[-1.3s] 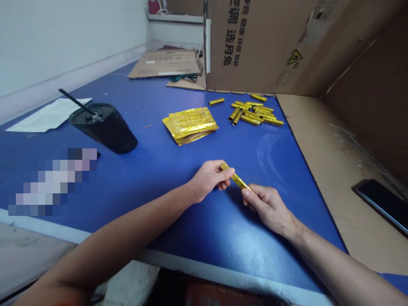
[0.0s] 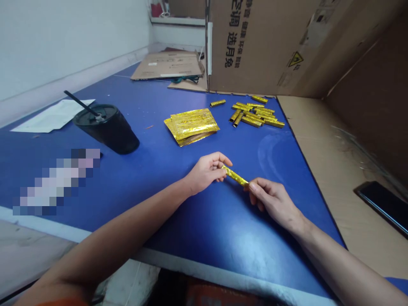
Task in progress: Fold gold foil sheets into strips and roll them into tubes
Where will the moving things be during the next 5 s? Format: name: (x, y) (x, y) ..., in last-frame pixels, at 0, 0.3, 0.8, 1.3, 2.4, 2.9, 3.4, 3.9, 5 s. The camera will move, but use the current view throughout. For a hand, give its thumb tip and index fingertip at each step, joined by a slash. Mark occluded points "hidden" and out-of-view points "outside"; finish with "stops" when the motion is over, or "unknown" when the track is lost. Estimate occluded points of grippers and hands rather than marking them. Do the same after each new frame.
folded gold foil sheet: (235, 177) (238, 179) (237, 182) (240, 185) (238, 182) (239, 180) (240, 187) (239, 181) (238, 182)
left hand: (227, 172)/(230, 166) (241, 182)/(238, 176) (239, 173)/(234, 177) (239, 171)/(234, 177) (239, 167)/(238, 183) (233, 166)/(230, 181) (235, 182)/(231, 190) (235, 169)/(227, 183) (232, 171)/(225, 180)
right hand: (249, 184)/(252, 198) (247, 188)/(250, 201) (246, 191)/(248, 202) (250, 181)/(235, 203) (241, 190)/(246, 207) (248, 185)/(250, 190) (243, 192)/(250, 207) (247, 189)/(253, 198) (243, 190)/(252, 205)

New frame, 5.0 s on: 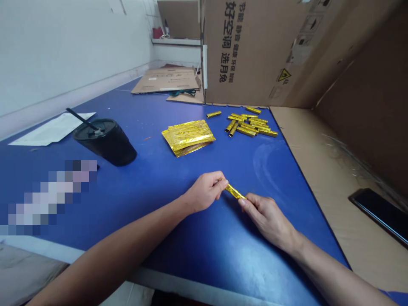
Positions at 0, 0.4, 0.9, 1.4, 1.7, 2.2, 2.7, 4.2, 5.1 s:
folded gold foil sheet: (234, 192) (235, 191) (234, 193) (234, 191) (236, 189) (236, 197) (235, 194) (234, 196) (239, 200)
left hand: (228, 181)/(221, 191) (231, 179)/(224, 191) (237, 185)/(226, 197) (231, 177)/(224, 196) (231, 175)/(222, 194) (233, 193)/(225, 203) (228, 186)/(221, 195) (237, 184)/(227, 199) (235, 197)/(233, 206)
right hand: (239, 200)/(249, 216) (242, 197)/(248, 213) (242, 197)/(249, 217) (245, 196)/(252, 216) (244, 196)/(250, 212) (239, 203)/(239, 199) (244, 201)/(249, 213) (240, 203)/(247, 219) (239, 204)/(244, 218)

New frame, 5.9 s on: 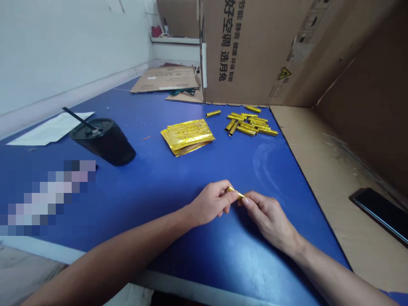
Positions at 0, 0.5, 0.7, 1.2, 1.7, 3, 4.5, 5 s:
folded gold foil sheet: (237, 194) (236, 193) (236, 189) (235, 190) (236, 185) (231, 193) (237, 190) (237, 186)
left hand: (238, 193)/(232, 202) (235, 184)/(227, 194) (244, 195)/(236, 195) (232, 179)/(224, 185) (233, 178)/(227, 181) (239, 188)/(230, 193) (233, 190)/(233, 176) (229, 180)/(227, 183)
right hand: (242, 199)/(241, 212) (240, 200)/(251, 217) (243, 199)/(250, 216) (241, 198)/(249, 217) (248, 186)/(252, 206) (240, 198)/(244, 215) (250, 186)/(253, 211) (247, 190)/(251, 195)

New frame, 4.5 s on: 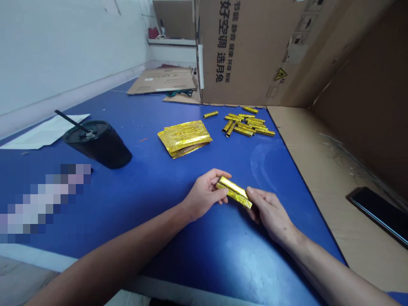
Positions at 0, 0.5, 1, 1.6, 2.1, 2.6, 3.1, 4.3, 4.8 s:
left hand: (230, 192)/(230, 178) (226, 183)/(225, 185) (229, 188)/(226, 195) (224, 187)/(226, 193) (228, 184)/(224, 186) (231, 192)/(232, 188) (223, 184)/(225, 184) (226, 185)/(225, 186) (222, 183)/(224, 185)
right hand: (247, 188)/(251, 213) (244, 192)/(248, 197) (246, 192)/(248, 192) (243, 197)/(242, 191) (250, 190)/(248, 193) (245, 193)/(244, 193) (246, 196)/(247, 193) (256, 184)/(250, 186) (249, 195)/(252, 190)

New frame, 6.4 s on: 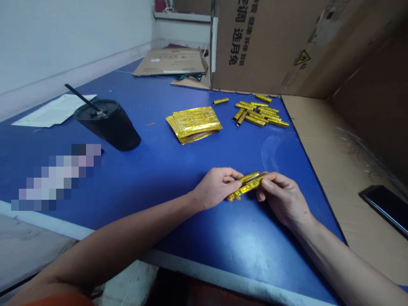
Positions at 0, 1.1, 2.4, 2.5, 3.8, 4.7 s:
folded gold foil sheet: (246, 185) (248, 188) (252, 193) (252, 192) (252, 188) (253, 183)
left hand: (242, 184)/(246, 181) (242, 188)/(252, 180) (254, 210)/(262, 190) (252, 207)/(259, 187) (243, 192)/(257, 185) (242, 189)/(252, 180)
right hand: (263, 180)/(263, 187) (259, 177)/(258, 185) (259, 177)/(260, 184) (259, 177)/(261, 183) (260, 179)/(263, 185) (264, 178)/(265, 172)

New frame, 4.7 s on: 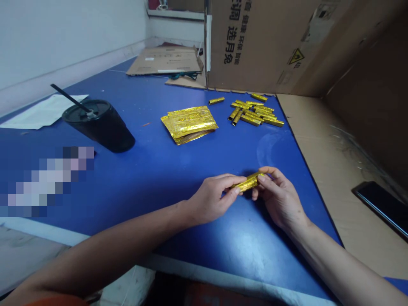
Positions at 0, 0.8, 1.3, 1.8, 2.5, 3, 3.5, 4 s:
folded gold foil sheet: (249, 183) (245, 185) (242, 187) (240, 185) (241, 177) (246, 175) (244, 173) (242, 172)
left hand: (238, 189)/(247, 180) (236, 184)/(240, 179) (242, 189)/(243, 184) (237, 177)/(236, 180) (235, 176)/(233, 168) (232, 172)/(232, 175) (229, 166)/(228, 172) (229, 169)/(225, 171)
right hand: (259, 177)/(260, 171) (252, 187)/(249, 178) (250, 193)/(243, 186) (254, 189)/(247, 183) (257, 180)/(251, 173) (257, 180)/(258, 170) (257, 179)/(254, 181) (255, 179)/(254, 177)

